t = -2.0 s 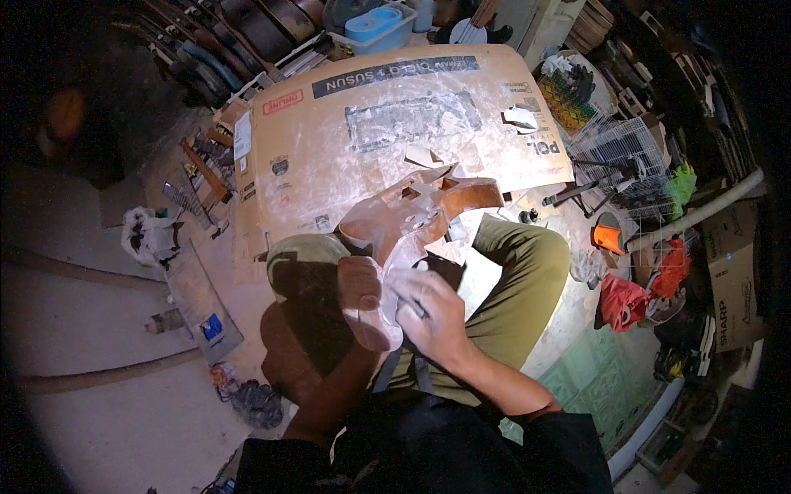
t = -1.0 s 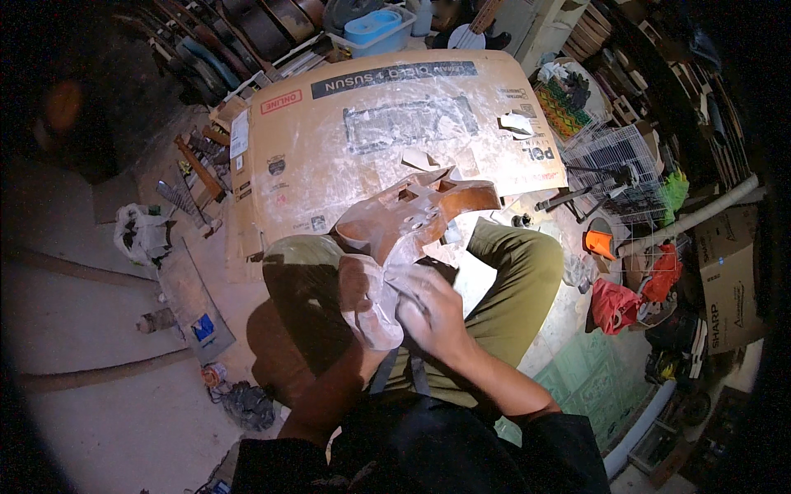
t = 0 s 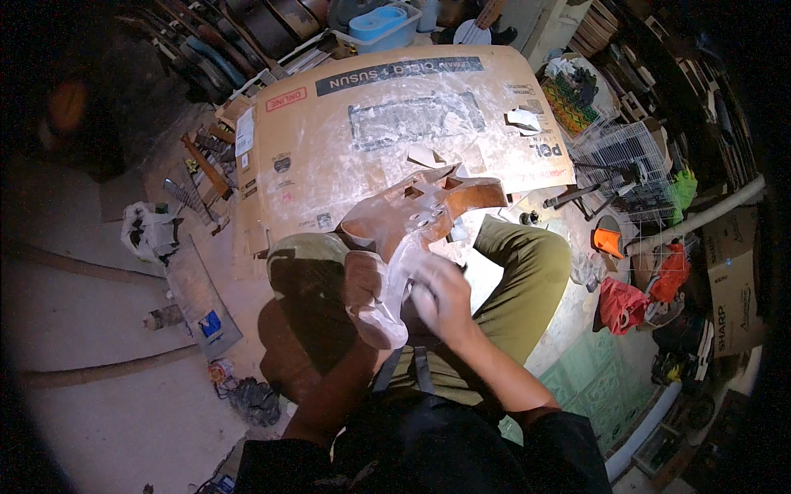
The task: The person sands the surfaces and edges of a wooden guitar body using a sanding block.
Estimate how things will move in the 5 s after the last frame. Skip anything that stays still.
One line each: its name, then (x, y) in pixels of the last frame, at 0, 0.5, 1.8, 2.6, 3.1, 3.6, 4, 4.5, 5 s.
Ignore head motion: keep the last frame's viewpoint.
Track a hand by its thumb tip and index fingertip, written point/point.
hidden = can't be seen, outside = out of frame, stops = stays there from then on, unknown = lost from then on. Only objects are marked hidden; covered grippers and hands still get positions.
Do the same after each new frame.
wooden guitar body: (405, 222) (407, 222) (404, 220) (392, 220) (396, 218) (394, 214) (396, 213) (393, 204) (396, 199)
folded piece of sandpaper: (408, 269) (409, 258) (398, 272) (385, 306) (387, 287) (385, 285) (402, 246) (397, 235) (390, 233)
left hand: (389, 295)/(384, 294) (383, 290)/(378, 293) (354, 286)/(363, 278) (350, 294)/(365, 271) (369, 286)/(376, 271) (375, 280)/(376, 271) (370, 267)/(365, 263) (368, 258)/(374, 258) (377, 270)/(377, 260)
right hand: (417, 289)/(409, 267) (416, 285)/(408, 263) (413, 301)/(391, 276) (409, 326)/(380, 307) (407, 318)/(387, 290) (406, 317)/(380, 289) (426, 263)/(404, 238) (404, 274)/(397, 226) (407, 274)/(390, 229)

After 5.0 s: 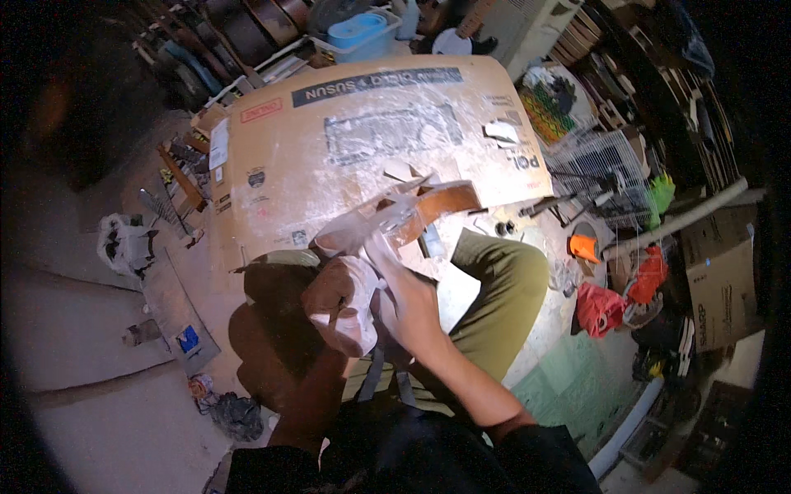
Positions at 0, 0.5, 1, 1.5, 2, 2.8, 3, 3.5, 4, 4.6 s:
wooden guitar body: (379, 224) (383, 228) (384, 227) (389, 233) (389, 233) (397, 237) (381, 214) (353, 186) (359, 176) (347, 171)
folded piece of sandpaper: (372, 256) (373, 260) (370, 256) (377, 261) (373, 263) (365, 258) (381, 297) (398, 271) (373, 280) (374, 282)
left hand: (360, 296)/(359, 285) (361, 307)/(360, 288) (329, 324)/(351, 297) (319, 357)/(357, 302) (312, 342)/(349, 300) (330, 309)/(324, 279) (289, 200)/(295, 201) (303, 154)/(265, 171) (306, 156)/(279, 156) (296, 147)/(271, 145)
right hand: (388, 296)/(372, 252) (392, 298)/(375, 256) (393, 288)/(377, 246) (390, 296)/(380, 258) (391, 290)/(378, 250) (377, 294)/(373, 249) (394, 311)/(383, 276) (401, 285)/(394, 262) (386, 301)/(370, 277) (386, 303)/(374, 283)

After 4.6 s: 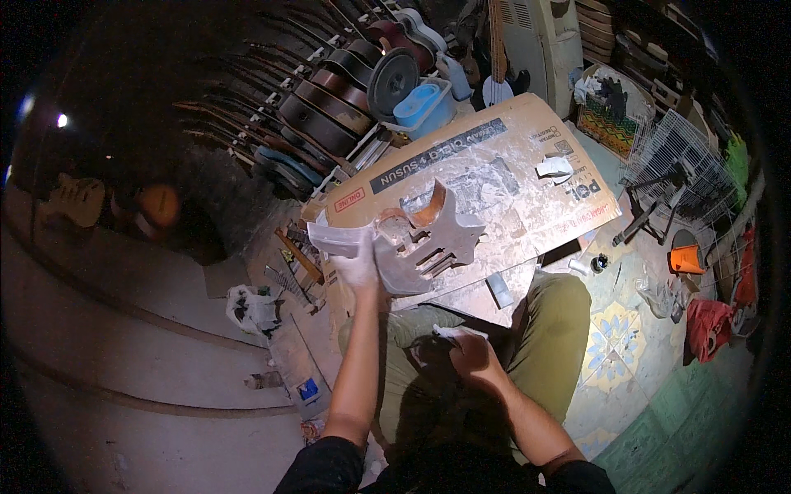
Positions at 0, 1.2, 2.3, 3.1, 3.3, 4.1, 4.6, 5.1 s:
wooden guitar body: (408, 242) (407, 268) (402, 256) (400, 247) (400, 257) (415, 269) (422, 280) (410, 290)
folded piece of sandpaper: (445, 332) (448, 340) (473, 336) (472, 329) (468, 317) (408, 274) (496, 309) (479, 313)
left hand: (360, 232)/(345, 232) (327, 267)/(354, 285) (349, 243)/(334, 240) (325, 227)/(337, 218) (320, 227)/(341, 229) (352, 266)/(365, 283) (384, 278)/(391, 291) (380, 306)/(394, 317)
right hand: (455, 350)/(447, 333) (448, 355)/(447, 339) (475, 347)/(468, 328) (481, 340)/(470, 324) (476, 329)/(462, 308) (428, 305)/(405, 281) (500, 307)/(492, 292) (485, 311)/(483, 305)

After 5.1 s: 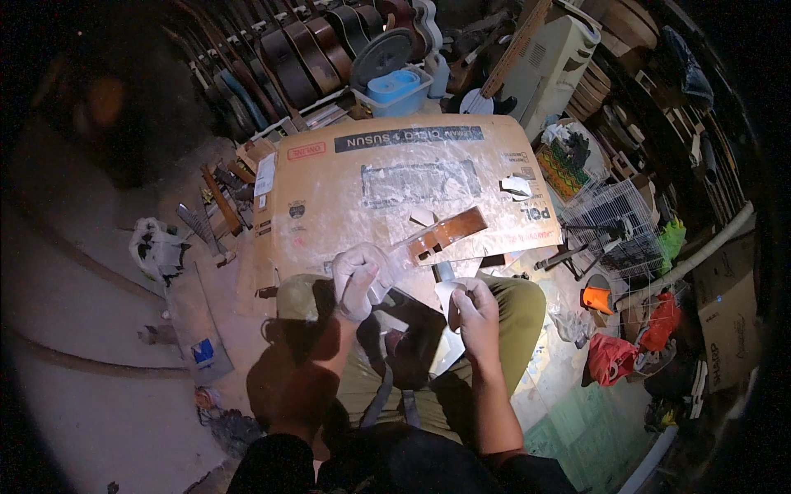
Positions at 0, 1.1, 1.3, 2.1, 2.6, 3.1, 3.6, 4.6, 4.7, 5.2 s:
folded piece of sandpaper: (447, 294) (436, 262) (432, 276) (443, 275) (437, 281) (435, 286) (435, 279) (432, 265) stops
left hand: (373, 265)/(378, 280) (405, 299)/(396, 304) (401, 293)/(393, 300) (407, 302)/(401, 307) (402, 296)/(396, 305) (402, 302)/(394, 307) (406, 304)/(397, 304) (405, 298)/(397, 304) stops
right hand: (455, 293)/(451, 287) (428, 262)/(441, 263) (424, 270)/(437, 272) (430, 267)/(445, 274) (430, 268)/(443, 277) (423, 277)/(437, 281) (426, 274)/(439, 274) (422, 268)/(437, 269) (421, 268)/(436, 269) (421, 261)/(438, 265)

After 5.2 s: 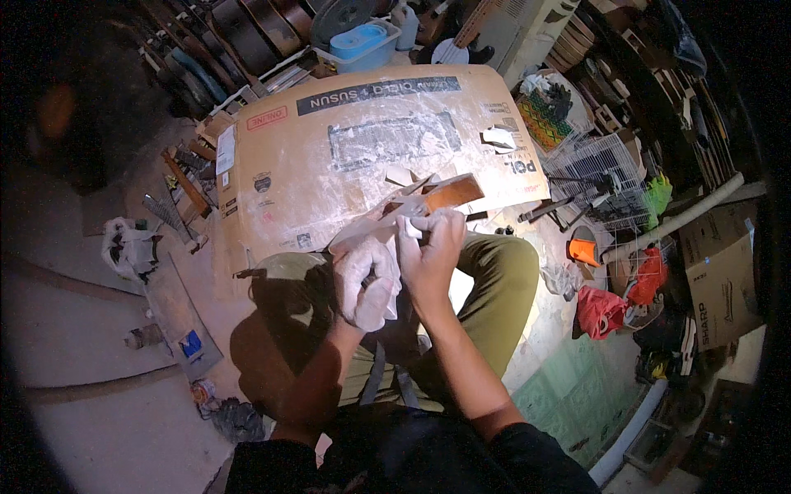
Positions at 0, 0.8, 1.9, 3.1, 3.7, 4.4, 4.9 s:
wooden guitar body: (388, 222) (388, 226) (394, 229) (406, 244) (399, 242) (400, 236) (402, 230)
folded piece of sandpaper: (414, 228) (415, 232) (431, 240) (437, 236) (431, 264) (422, 267) (420, 255)
left hand: (381, 275)/(374, 279) (380, 270)/(373, 279) (381, 294)/(372, 281) (421, 325)/(405, 324) (419, 317)/(398, 315) (392, 303)/(380, 302) (380, 289)/(374, 295)
right hand: (401, 230)/(420, 233) (403, 234)/(425, 231) (421, 221)/(433, 236) (434, 237)/(451, 246) (422, 257)/(440, 265) (412, 259)/(433, 253) (402, 249)/(431, 231)

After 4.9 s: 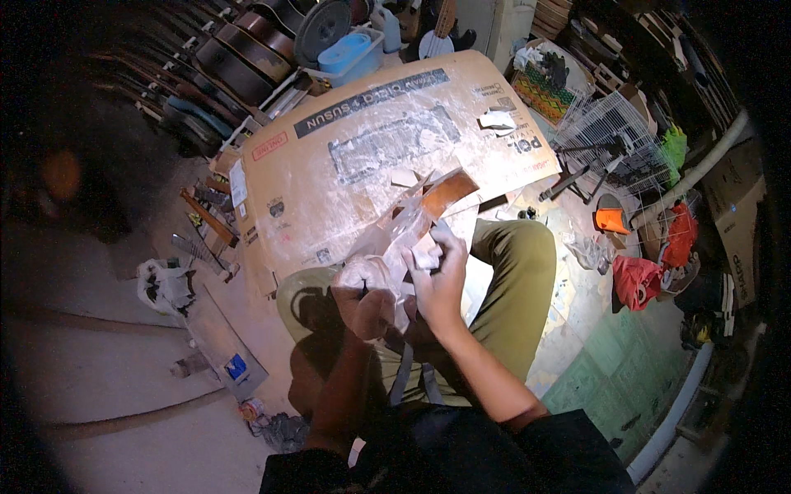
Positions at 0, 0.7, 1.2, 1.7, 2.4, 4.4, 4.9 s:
wooden guitar body: (398, 232) (356, 193) (346, 190) (348, 191) (358, 194) (349, 187) (352, 188)
folded piece of sandpaper: (425, 253) (453, 217) (438, 218) (434, 220) (433, 220) (413, 236) (401, 265)
left hand: (384, 292)/(380, 298) (288, 191)/(264, 197) (279, 181)/(252, 200) (296, 184)/(266, 193) (304, 190)/(273, 194) (282, 178)/(227, 156) (252, 168)/(228, 158)
right hand: (408, 250)/(432, 228) (442, 220)/(449, 209) (431, 222)/(438, 210) (429, 223)/(436, 210) (427, 223)/(433, 213) (408, 253)/(415, 234) (398, 282)/(406, 259)

